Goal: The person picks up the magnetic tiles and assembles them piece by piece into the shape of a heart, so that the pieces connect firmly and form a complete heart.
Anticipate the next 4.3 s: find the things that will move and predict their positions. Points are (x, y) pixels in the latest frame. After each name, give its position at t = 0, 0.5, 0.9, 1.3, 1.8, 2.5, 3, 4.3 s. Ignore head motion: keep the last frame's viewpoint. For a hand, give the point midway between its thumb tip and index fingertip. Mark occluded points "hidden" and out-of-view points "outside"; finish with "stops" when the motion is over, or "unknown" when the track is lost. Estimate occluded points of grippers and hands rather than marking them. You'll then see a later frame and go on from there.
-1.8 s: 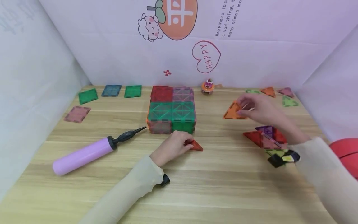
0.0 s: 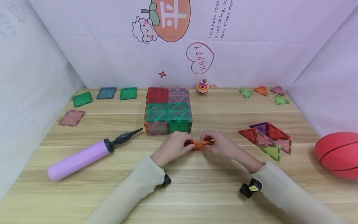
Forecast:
lime green triangle magnetic tile: (246, 93) (246, 93) (246, 93) (242, 92) (244, 92) (250, 91) (236, 105) (212, 147)
right hand: (206, 146) (229, 106) (246, 86) (247, 91) (250, 95) (253, 91) (239, 107) (215, 145)

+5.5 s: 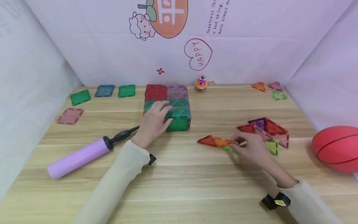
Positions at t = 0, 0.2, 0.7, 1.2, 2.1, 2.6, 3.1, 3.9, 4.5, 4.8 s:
red triangle magnetic tile: (208, 141) (224, 142) (241, 146) stops
orange triangle magnetic tile: (221, 142) (238, 145) (256, 151) stops
lime green triangle magnetic tile: (229, 149) (246, 154) (264, 161) stops
lime green triangle magnetic tile: (279, 96) (279, 96) (279, 96) (279, 96) (279, 96) (278, 98) (277, 99) (278, 91) (254, 93) (228, 110)
right hand: (234, 145) (251, 149) (270, 157) (269, 154) unknown

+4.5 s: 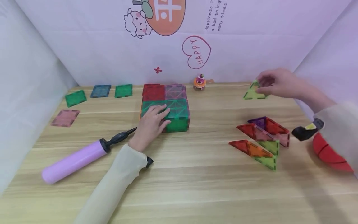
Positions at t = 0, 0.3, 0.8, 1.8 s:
lime green triangle magnetic tile: (255, 93) (228, 111) (192, 137) hidden
right hand: (259, 89) (235, 109) (200, 136) unknown

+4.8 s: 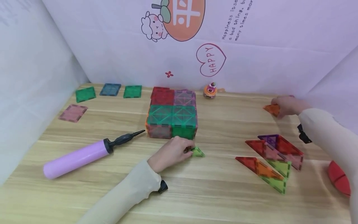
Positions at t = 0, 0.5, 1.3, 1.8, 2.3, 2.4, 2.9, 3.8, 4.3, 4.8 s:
orange triangle magnetic tile: (272, 110) (277, 112) (277, 106) (246, 129) (216, 151) (213, 152) (210, 151) stops
pink triangle magnetic tile: hidden hidden (299, 102) (299, 102) (299, 102) (299, 102) (299, 102) (299, 102) (299, 102) (287, 99)
left hand: (197, 152) (198, 153) (198, 153) (199, 153) (199, 153) (200, 153) (199, 153) (205, 150) (204, 152) (203, 152)
right hand: (278, 113) (282, 108) (285, 105) (255, 128) (225, 149) (223, 150) (219, 151) (236, 136) (287, 94) (287, 105)

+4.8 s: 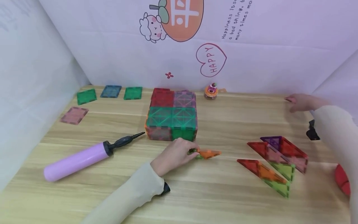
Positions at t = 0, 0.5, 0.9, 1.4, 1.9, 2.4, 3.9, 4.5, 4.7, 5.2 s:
lime green triangle magnetic tile: (198, 156) (198, 156) (199, 157) (200, 157) (199, 158) (201, 157) (189, 154) stops
pink triangle magnetic tile: (290, 100) (292, 102) (285, 114) (283, 115) (287, 118) (290, 112) (217, 158) stops
left hand: (203, 154) (203, 154) (203, 154) (203, 154) (204, 154) (205, 153) (182, 140) (91, 103) (82, 111) (85, 119)
right hand: (291, 104) (289, 110) (284, 118) (283, 115) (287, 117) (288, 111) (214, 158) stops

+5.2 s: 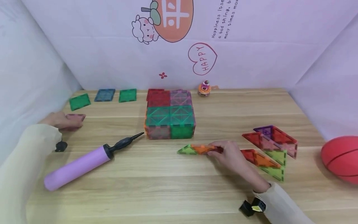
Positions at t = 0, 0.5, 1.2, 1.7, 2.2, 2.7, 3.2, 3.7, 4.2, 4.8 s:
red triangle magnetic tile: (249, 155) (249, 155) (249, 155) (249, 155) (249, 155) (249, 155) (248, 156) (222, 165) (186, 175) (185, 173)
orange triangle magnetic tile: (264, 161) (264, 161) (264, 161) (264, 161) (264, 161) (263, 160) (262, 159) (235, 164) (197, 171) (199, 170)
lime green triangle magnetic tile: (275, 173) (275, 173) (275, 173) (275, 173) (275, 173) (273, 173) (271, 173) (242, 172) (228, 171) (212, 171)
pink square magnetic tile: (74, 120) (72, 113) (116, 129) (177, 157) (180, 159) stops
left hand: (80, 123) (77, 117) (123, 128) (181, 156) (186, 157) stops
right hand: (212, 151) (212, 151) (210, 151) (211, 151) (210, 149) (240, 146) (263, 159) (239, 163) (202, 170) (215, 170)

